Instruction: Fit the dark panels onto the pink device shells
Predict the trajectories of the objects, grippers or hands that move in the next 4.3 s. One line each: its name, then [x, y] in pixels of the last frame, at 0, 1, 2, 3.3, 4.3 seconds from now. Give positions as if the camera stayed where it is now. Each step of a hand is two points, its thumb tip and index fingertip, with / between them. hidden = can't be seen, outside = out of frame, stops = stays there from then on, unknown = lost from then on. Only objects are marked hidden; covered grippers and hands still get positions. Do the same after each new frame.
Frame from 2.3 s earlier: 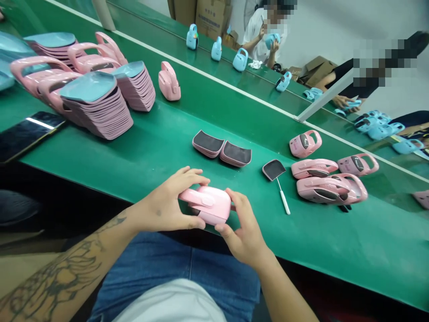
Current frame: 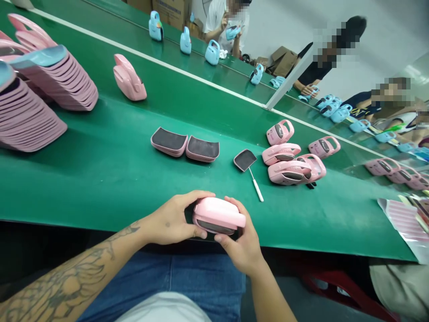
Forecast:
pink device shell with handle: [219, 216] hidden [226, 116] [237, 117] [237, 117]
pink device shell with handle: [129, 79] [129, 79] [129, 79] [140, 76] [165, 200]
dark panel with pink rim: hidden hidden [169, 129] [212, 151] [186, 211]
left hand: [205, 235]/[214, 196] [173, 124]/[174, 124] [174, 121]/[176, 120] [139, 60]/[135, 63] [161, 230]/[167, 175]

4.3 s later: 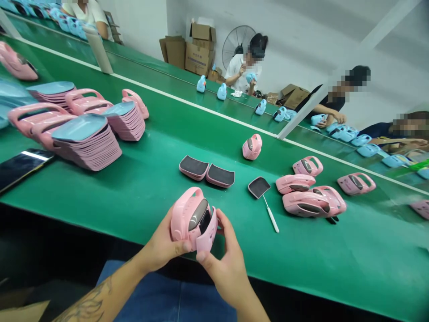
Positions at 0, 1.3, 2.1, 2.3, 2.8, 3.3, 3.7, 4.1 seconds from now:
pink device shell with handle: [190, 219] [193, 220] [191, 215] [194, 217] [195, 215] [197, 210] [197, 208] [189, 208]
dark panel with pink rim: [208, 232] [204, 231] [198, 226] [197, 227] [199, 223] [202, 217] [201, 215] [192, 212]
left hand: [191, 245]/[194, 196] [201, 248]/[198, 196] [192, 232]/[194, 198] [194, 220]/[204, 201] [196, 210]/[206, 204] [196, 212]/[206, 198] [199, 209]/[205, 201] [183, 201]/[198, 196]
right hand: [197, 252]/[218, 212] [193, 251]/[213, 207] [190, 245]/[210, 203] [196, 248]/[202, 206] [196, 243]/[201, 211] [200, 234]/[203, 207] [199, 232]/[203, 209] [202, 228]/[201, 202]

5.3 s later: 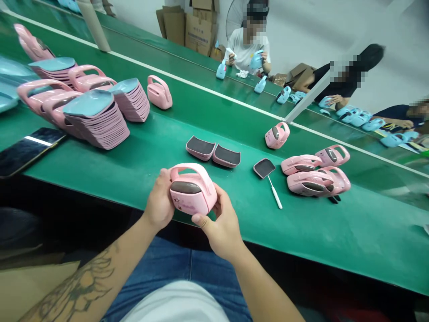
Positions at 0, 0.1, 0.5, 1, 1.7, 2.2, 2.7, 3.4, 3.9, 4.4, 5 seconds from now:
pink device shell with handle: [192, 190] [190, 193] [203, 200] [208, 196] [210, 191] [214, 194] [238, 208] [238, 204] [259, 125] [252, 124] [275, 104]
dark panel with pink rim: [188, 202] [187, 205] [200, 212] [206, 215] [209, 217] [219, 215] [229, 223] [229, 221] hidden hidden hidden
left hand: [161, 165]/[186, 170] [161, 164]/[183, 174] [203, 205]/[192, 169] [201, 224]/[212, 186] [204, 227]/[214, 187] [209, 225]/[222, 180] [221, 229]/[227, 188] [225, 225]/[227, 191] [188, 134]/[188, 135] [205, 148]/[206, 154] [199, 138]/[199, 144]
right hand: [193, 215]/[210, 182] [188, 219]/[209, 184] [202, 221]/[218, 186] [211, 219]/[218, 188] [213, 218]/[218, 186] [224, 217]/[226, 187] [239, 229]/[248, 200] [229, 225]/[240, 200] [254, 133]/[263, 130] [255, 125]/[262, 123] [217, 157]/[213, 153]

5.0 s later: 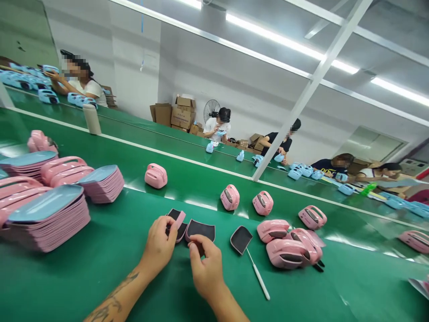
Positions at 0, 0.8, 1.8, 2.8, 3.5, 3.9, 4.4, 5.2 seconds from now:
dark panel with pink rim: [176, 222] [177, 225] [180, 230] [182, 229] [182, 234] [182, 235] [182, 233] [203, 230]
left hand: [174, 222]/[174, 227] [179, 229]/[176, 239] [179, 228]/[176, 238] [182, 231]/[182, 239] [182, 235]/[182, 242] [183, 236]/[182, 242] [183, 235]/[182, 243] [200, 254]/[205, 248]
right hand: [191, 246]/[187, 240] [187, 258]/[180, 230] [183, 255]/[181, 231] [189, 244]/[184, 242] [189, 240]/[188, 241] [188, 240]/[187, 242] [188, 240]/[186, 243] [215, 236]/[202, 225]

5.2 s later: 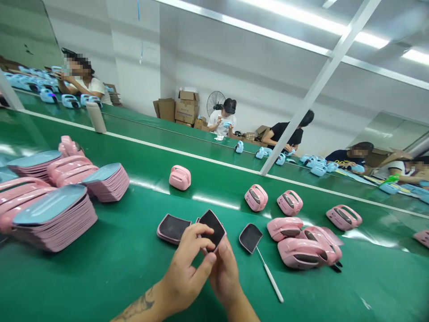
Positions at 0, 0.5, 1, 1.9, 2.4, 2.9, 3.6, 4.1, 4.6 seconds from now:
pink device shell with handle: [180, 178] [182, 176] [153, 265] outside outside outside outside outside outside
dark panel with pink rim: [210, 230] [228, 226] [221, 256] outside outside outside outside outside [168, 317]
left hand: [208, 258]/[213, 251] [195, 180]/[177, 170] [136, 250]/[159, 235] outside/[178, 284] outside/[186, 286] outside/[192, 283] [172, 307]/[189, 291] [168, 298]/[185, 290] [144, 304]/[173, 280]
right hand: [224, 238]/[209, 226] [246, 228]/[230, 216] [243, 258]/[221, 235] outside/[199, 298] outside/[196, 314] outside/[186, 318] outside/[186, 296] outside/[184, 304] [196, 315]/outside

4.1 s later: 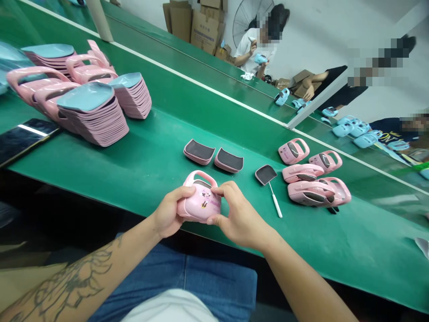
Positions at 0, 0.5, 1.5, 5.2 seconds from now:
pink device shell with handle: [199, 198] [195, 193] [191, 210] [198, 218]
dark panel with pink rim: [203, 204] [196, 197] [187, 226] [192, 232]
left hand: [196, 187]/[208, 187] [178, 186]/[198, 180] [162, 181]/[190, 186] unknown
right hand: [207, 218]/[209, 193] [220, 199]/[199, 215] [192, 237]/[210, 200] [188, 238]/[206, 201]

